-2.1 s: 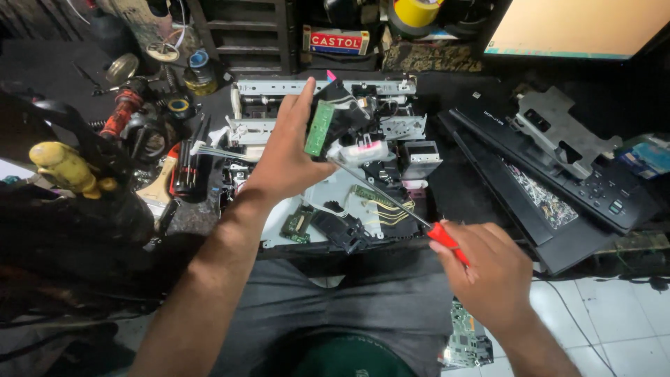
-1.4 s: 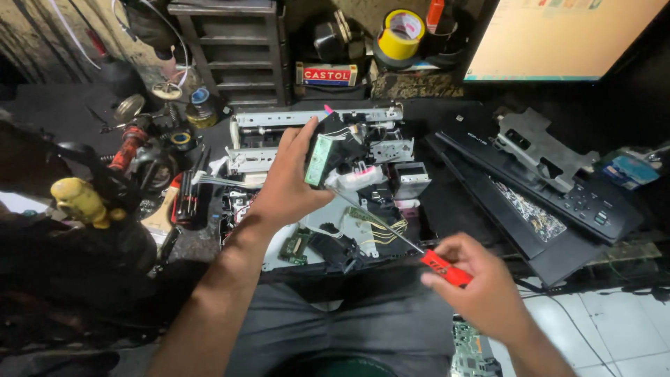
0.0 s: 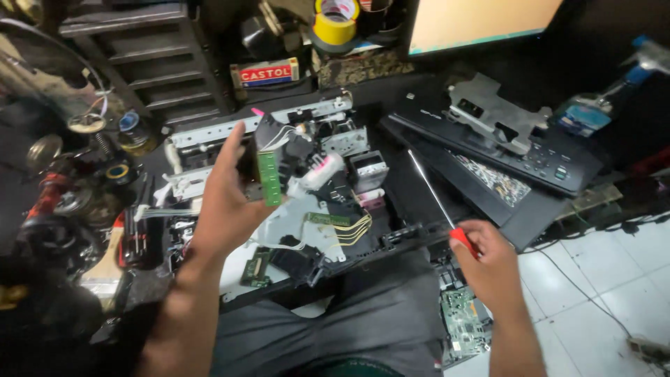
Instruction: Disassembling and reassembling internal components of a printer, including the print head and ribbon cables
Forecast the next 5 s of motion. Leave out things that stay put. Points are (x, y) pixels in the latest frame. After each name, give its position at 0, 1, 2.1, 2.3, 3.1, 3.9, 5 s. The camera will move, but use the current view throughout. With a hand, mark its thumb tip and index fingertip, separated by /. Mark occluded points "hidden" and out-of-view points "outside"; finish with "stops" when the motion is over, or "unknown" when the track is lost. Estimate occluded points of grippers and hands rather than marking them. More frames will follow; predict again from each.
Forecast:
red-handled screwdriver: (456, 232) (423, 210) stops
black print head assembly with translucent ink damper: (290, 159) (313, 163) (283, 150) (284, 150) (267, 167) (257, 168) (253, 197)
narrow green circuit board with white wires: (269, 178) (319, 192) (305, 197) (302, 200) (278, 212) (270, 221) (264, 243)
left hand: (292, 199)/(242, 123) (295, 174)/(290, 142) (268, 177)/(257, 163) (268, 181)/(258, 169) (260, 170)/(242, 165) (247, 175)/(222, 162) (212, 233)/(224, 206)
right hand: (455, 242)/(457, 230) (431, 221)/(429, 205) (350, 215)/(349, 178) (339, 165)/(337, 147) (317, 171)/(334, 138) (306, 185)/(324, 138) (277, 238)/(267, 224)

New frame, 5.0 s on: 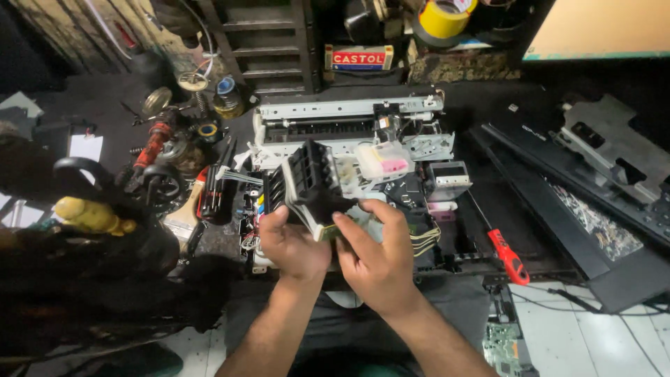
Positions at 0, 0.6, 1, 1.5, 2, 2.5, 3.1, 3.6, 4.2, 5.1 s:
black print head assembly with translucent ink damper: (329, 183) (340, 179) (346, 175) (349, 183) (347, 167) (349, 174) (344, 169) (351, 174) (358, 167) (354, 168)
narrow green circuit board with white wires: (330, 231) (334, 235) (340, 229) (362, 243) (379, 212) (390, 216) (396, 208) (394, 205) (403, 199) (391, 201)
left hand: (282, 208)/(298, 185) (300, 211)/(301, 179) (289, 210)/(290, 220) (352, 215)/(314, 141) (348, 189)/(319, 152) (349, 202)/(324, 153) (345, 189)/(326, 149) (327, 200)/(328, 148) (332, 200)/(323, 139) (335, 205)/(323, 144)
right hand: (344, 230)/(340, 215) (347, 222)/(352, 185) (350, 205)/(365, 170) (363, 215)/(360, 172) (352, 256)/(406, 190) (364, 225)/(413, 193) (382, 221)/(386, 201) (363, 209)/(374, 204) (359, 209)/(366, 195) (366, 207)/(367, 204)

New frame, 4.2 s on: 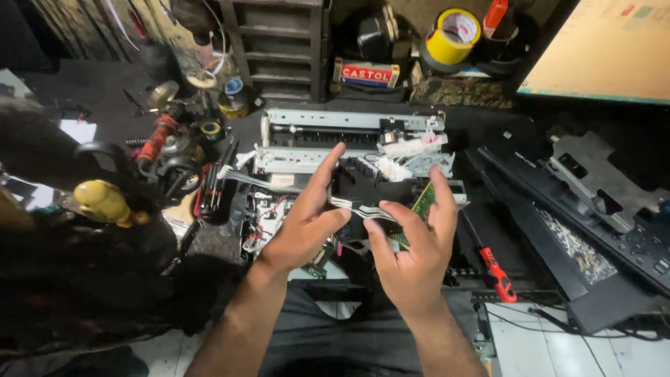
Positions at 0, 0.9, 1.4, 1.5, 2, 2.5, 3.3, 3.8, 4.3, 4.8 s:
black print head assembly with translucent ink damper: (374, 178) (370, 179) (360, 191) (352, 191) (342, 191) (341, 184) (344, 186) (348, 191) (356, 193) (359, 193)
narrow green circuit board with white wires: (417, 213) (404, 213) (391, 239) (384, 209) hidden hidden (369, 185) (364, 188) (371, 194) (374, 196)
left hand: (347, 208)/(341, 148) (348, 213)/(341, 153) (332, 220)/(338, 161) (330, 218)/(337, 161) (324, 217)/(334, 156) (334, 205)/(327, 155) (341, 213)/(332, 161) (335, 220)/(338, 163) (347, 217)/(343, 158) (348, 216)/(344, 157)
right hand: (372, 219)/(381, 206) (379, 217)/(380, 215) (367, 247)/(374, 246) (364, 230)/(360, 213) (379, 236)/(342, 163) (359, 236)/(346, 212) (361, 232)/(359, 153) (363, 228)/(351, 158) (376, 233)/(363, 167) (375, 225)/(366, 178)

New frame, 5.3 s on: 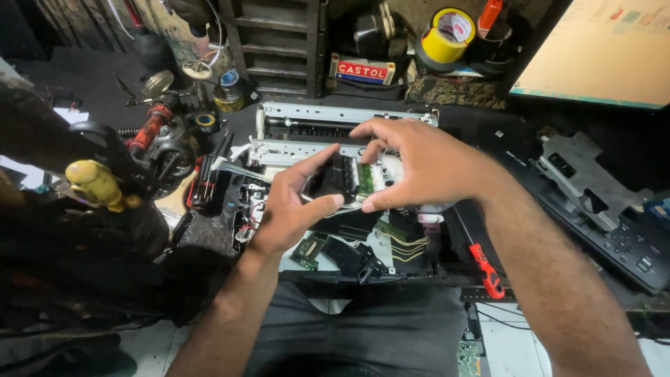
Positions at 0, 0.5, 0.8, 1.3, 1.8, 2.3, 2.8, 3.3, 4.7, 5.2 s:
black print head assembly with translucent ink damper: (351, 180) (351, 178) (350, 178) (351, 177) (349, 179) (349, 180) (351, 183) (358, 188) (392, 185) (385, 193)
narrow green circuit board with white wires: (365, 180) (364, 182) (364, 182) (364, 185) (362, 186) (362, 188) (360, 185) (366, 188) (392, 186) (384, 195)
left hand: (340, 200)/(336, 146) (341, 199)/(338, 148) (341, 200)/(337, 149) (342, 200)/(335, 148) (342, 196)/(333, 144) (340, 199)/(334, 148) (341, 205)/(338, 148) (349, 214)/(343, 151) (373, 206)/(379, 154) (364, 214)/(377, 165)
right hand: (363, 212)/(353, 140) (364, 209)/(358, 175) (367, 215)/(352, 140) (366, 219)/(354, 138) (364, 209)/(356, 180) (363, 218)/(357, 163) (365, 229)/(348, 151) (379, 216)/(361, 164) (424, 190)/(417, 201) (418, 205)/(425, 206)

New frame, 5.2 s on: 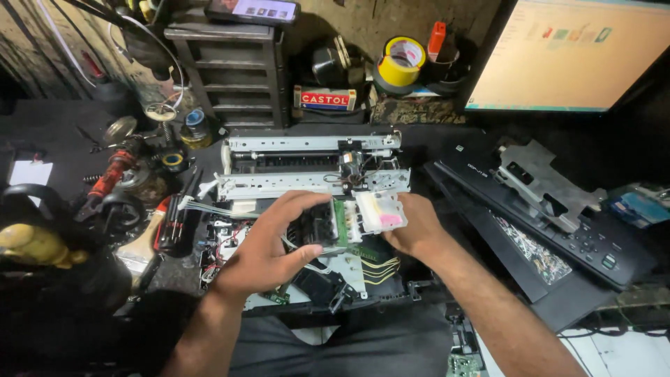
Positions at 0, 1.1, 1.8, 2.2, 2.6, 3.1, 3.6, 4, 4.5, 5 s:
black print head assembly with translucent ink damper: (341, 221) (336, 215) (335, 221) (325, 224) (323, 227) (318, 229) stops
narrow green circuit board with white wires: (340, 223) (335, 217) (334, 224) (332, 223) (332, 227) (329, 232) stops
left hand: (322, 244)/(330, 194) (318, 241)/(322, 192) (317, 253)/(324, 199) (315, 256)/(320, 199) (317, 257)/(321, 201) (316, 257)/(319, 199) stops
right hand: (391, 224)/(397, 225) (410, 225)/(405, 218) (398, 228)/(405, 217) (337, 219)/(339, 214) (344, 227)/(343, 228) (337, 234)/(338, 233) (340, 229)/(334, 227) (339, 229)/(339, 225) (339, 232)/(339, 228) (338, 235)/(334, 229)

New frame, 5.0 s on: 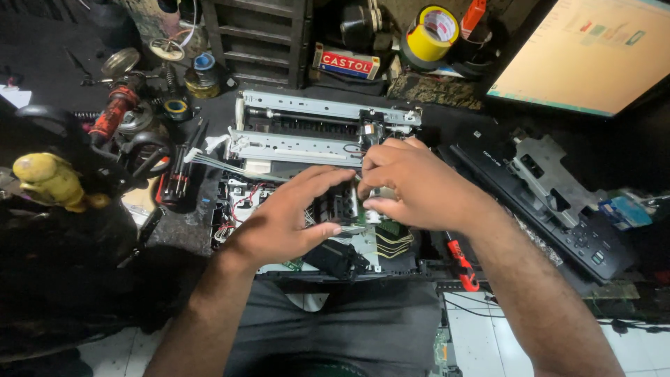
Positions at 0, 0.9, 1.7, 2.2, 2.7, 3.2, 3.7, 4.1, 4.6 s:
red-handled screwdriver: (453, 246) (453, 246) (456, 247) (546, 263) (528, 215) (512, 199) (512, 198) (492, 164) (486, 162)
black print head assembly with translucent ink damper: (349, 202) (348, 200) (366, 194) (375, 197) (369, 200) (364, 204) (364, 206) (368, 204) (363, 206)
narrow green circuit board with white wires: (359, 205) (360, 207) (367, 196) (371, 198) (366, 201) (363, 206) (363, 209) stops
left hand: (340, 230)/(353, 172) (341, 230)/(352, 171) (349, 223)/(362, 167) (370, 234)/(367, 173) (368, 235)/(371, 178) (361, 234)/(370, 187) (361, 234)/(371, 197) stops
right hand: (366, 210)/(362, 204) (359, 203)/(368, 196) (458, 285)/(466, 268) (541, 285)/(557, 260) (561, 259)/(546, 232) (538, 215)/(518, 186) (537, 214)/(515, 189) (522, 170)/(489, 136) (548, 148)/(564, 77)

